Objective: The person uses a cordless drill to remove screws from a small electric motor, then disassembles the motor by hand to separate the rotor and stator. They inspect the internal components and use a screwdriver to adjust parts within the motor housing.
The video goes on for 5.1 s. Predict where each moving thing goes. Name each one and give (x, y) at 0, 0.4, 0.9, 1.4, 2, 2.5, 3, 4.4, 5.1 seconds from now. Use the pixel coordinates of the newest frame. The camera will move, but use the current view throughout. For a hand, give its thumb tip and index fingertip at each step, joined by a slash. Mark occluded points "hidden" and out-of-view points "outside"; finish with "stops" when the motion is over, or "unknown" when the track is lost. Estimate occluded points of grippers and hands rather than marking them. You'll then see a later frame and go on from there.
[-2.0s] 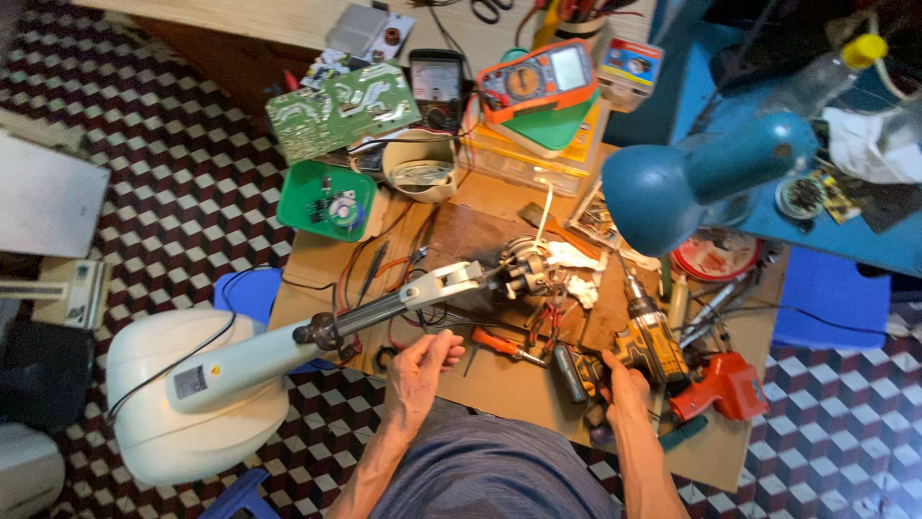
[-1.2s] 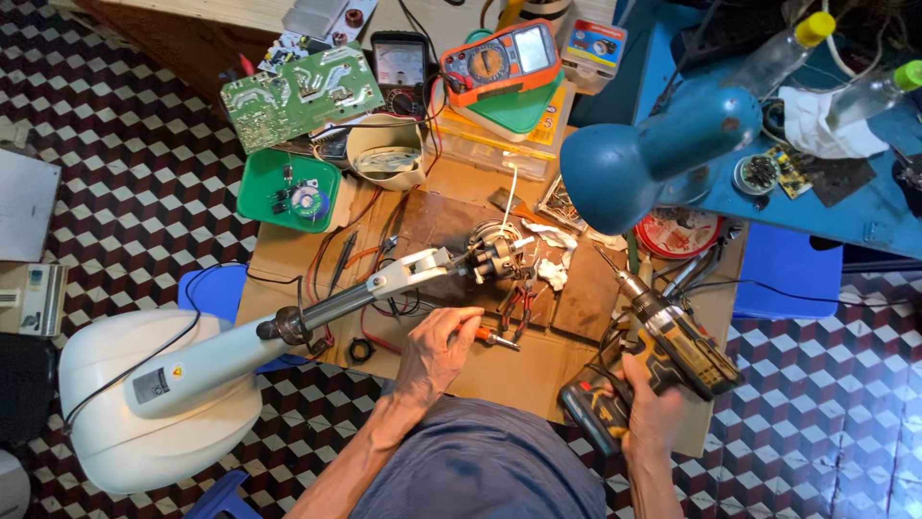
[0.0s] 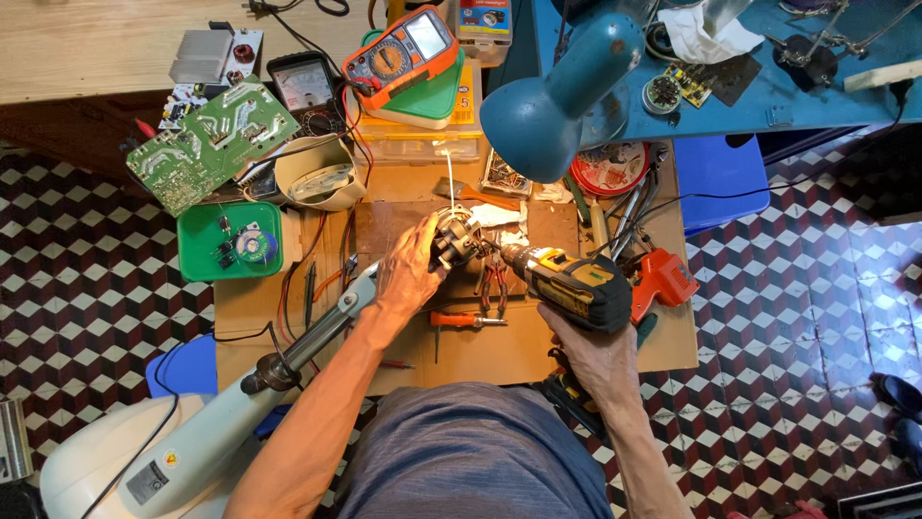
yellow and black cordless drill: (576, 291) (563, 283) (541, 279) (543, 272) (553, 274) (557, 276) (565, 286) (612, 342) (612, 338)
electric fan motor on white stand: (454, 238) (452, 237) (448, 236) (449, 235) (472, 232) (452, 230) stops
left hand: (444, 268)/(431, 215) (458, 273)/(428, 213) (456, 269)/(430, 214) (455, 269)/(428, 213) (485, 256)/(492, 212) (486, 240)/(485, 232) (485, 248)/(490, 232) (492, 241)/(492, 236) (329, 151)/(319, 147)
right hand: (544, 316)/(555, 303) (536, 306)/(549, 281) (522, 291)/(536, 249) (526, 293)/(548, 308) (529, 301)/(542, 288) (531, 297)/(546, 275) (572, 324)/(529, 294) (576, 350)/(579, 344) (573, 348)/(579, 338)

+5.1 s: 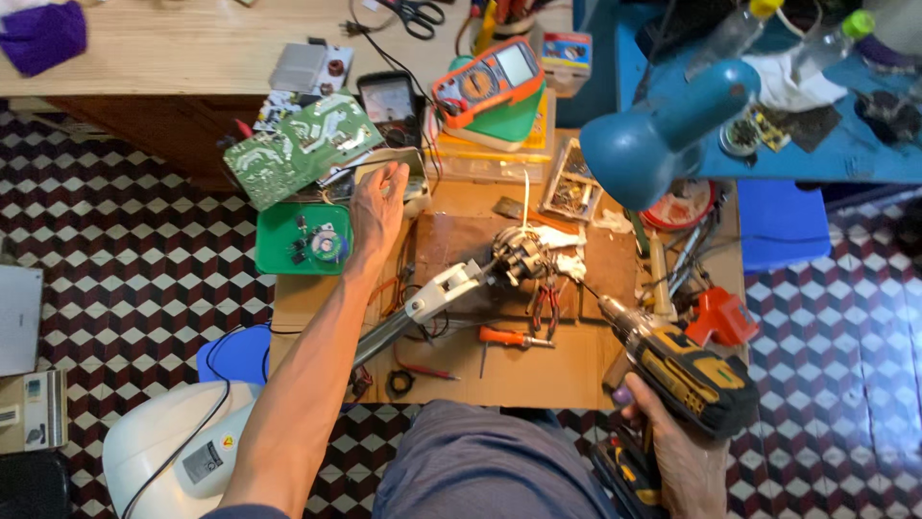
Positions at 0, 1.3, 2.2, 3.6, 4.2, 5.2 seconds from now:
yellow and black cordless drill: (680, 376) (599, 338) (589, 346) (548, 352) (543, 351) (564, 343)
left hand: (407, 174)/(396, 169) (509, 282)/(497, 221) (515, 283)/(499, 219) (494, 312)/(489, 291) (503, 278)/(513, 278) (510, 281)/(518, 278)
right hand: (637, 382)/(644, 372) (571, 359)/(578, 343) (577, 380)/(562, 349) (545, 375)/(581, 313) (535, 378)/(571, 311) (533, 362)/(552, 348)

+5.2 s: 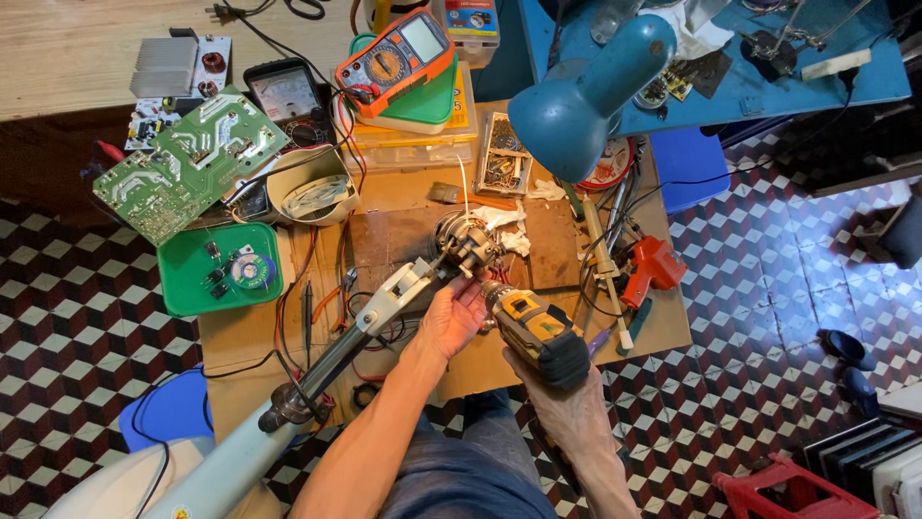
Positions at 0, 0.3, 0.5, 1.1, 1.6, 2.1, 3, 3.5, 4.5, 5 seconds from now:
yellow and black cordless drill: (539, 337) (554, 361) (621, 410) (641, 374) (594, 302) (563, 295) (558, 283) stops
left hand: (466, 277)/(473, 272) (458, 272)/(474, 273) (458, 273)/(476, 274) (466, 279)/(484, 279) (448, 338)/(451, 346) (314, 229)/(304, 232) (363, 224)/(363, 249) (457, 250)/(460, 237) (548, 275)/(573, 281) unknown
right hand: (512, 362)/(526, 343) (534, 401)/(535, 375) (595, 409)/(590, 381) (603, 389)/(610, 377) (576, 292)/(570, 283) (562, 312)/(571, 303) (713, 56)/(691, 40) outside outside outside

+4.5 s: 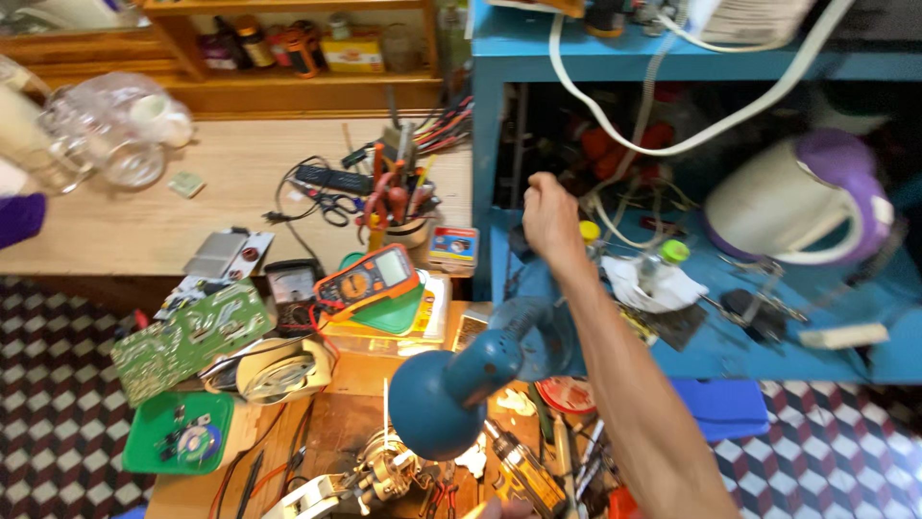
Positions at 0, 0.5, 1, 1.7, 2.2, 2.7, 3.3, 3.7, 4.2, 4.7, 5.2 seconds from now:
small grey device with round black cap: hidden hidden (573, 145) outside outside outside outside outside outside outside outside
right hand: (536, 192)/(535, 181) (520, 190)/(542, 190) (575, 162)/(589, 133) outside outside outside outside outside outside outside outside

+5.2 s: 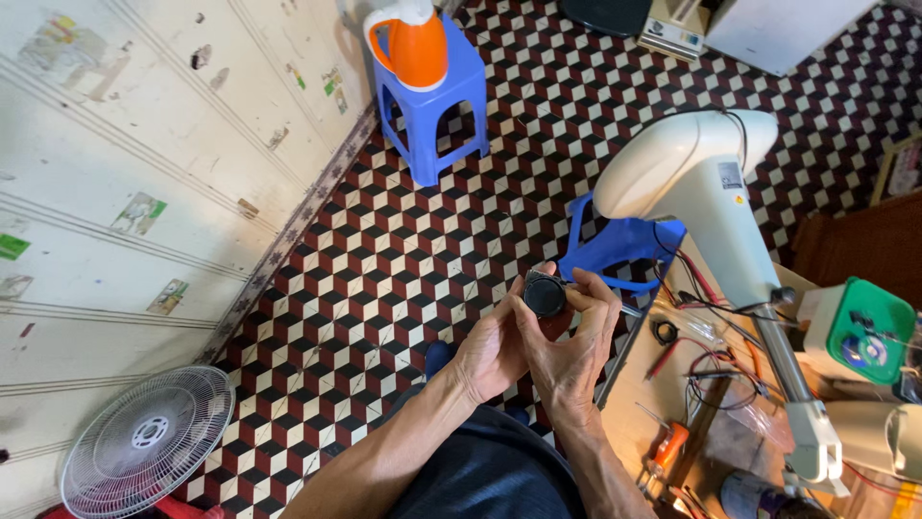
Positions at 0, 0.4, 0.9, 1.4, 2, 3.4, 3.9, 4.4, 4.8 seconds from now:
small grey device with round black cap: (543, 294) (475, 269) (457, 265) (518, 298) (765, 503) outside hidden hidden hidden
left hand: (517, 286)/(548, 269) (465, 281)/(500, 267) (430, 255)/(457, 240) (495, 285)/(517, 268) (772, 510)/(763, 485) unknown
right hand: (517, 305)/(565, 295) (457, 284)/(499, 262) (438, 254)/(478, 237) (503, 295)/(533, 271) outside/(775, 518) outside outside outside outside

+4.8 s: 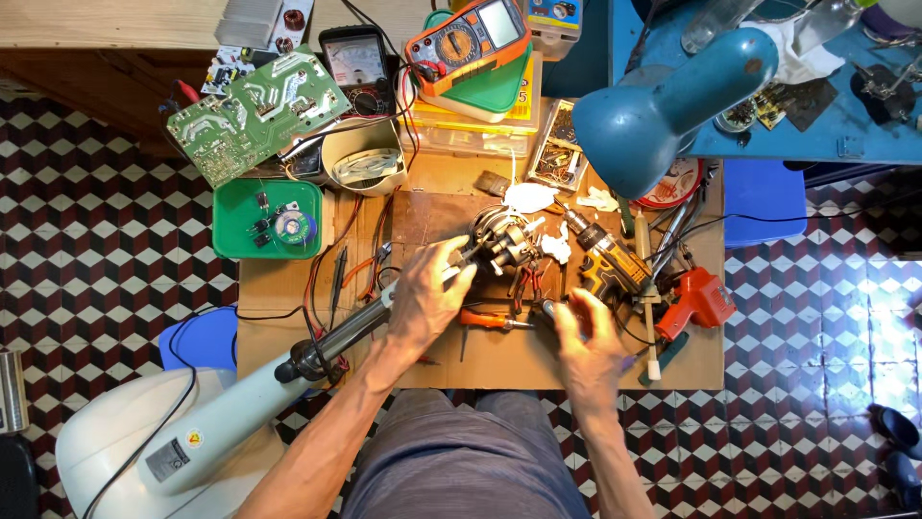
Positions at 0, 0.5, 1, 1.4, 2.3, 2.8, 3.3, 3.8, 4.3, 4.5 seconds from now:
electric fan motor on white stand: (503, 239) (504, 240) (496, 244) (491, 242) (475, 236) (466, 237) (461, 231) stops
left hand: (468, 268)/(461, 241) (485, 267)/(475, 221) (489, 266)/(489, 197) (494, 267)/(493, 199) (504, 259)/(488, 198) (500, 260)/(482, 196) (487, 256)/(465, 212) (485, 255)/(473, 218) (482, 257)/(466, 223) (477, 258)/(469, 226)
right hand: (562, 305)/(577, 287) (521, 249)/(552, 232) (552, 248)/(543, 243) (552, 244)/(540, 237) (535, 256)/(518, 248) (532, 252)/(513, 248) (538, 240)/(517, 225) (530, 256)/(523, 224) (520, 265)/(519, 246) (510, 268)/(501, 257)

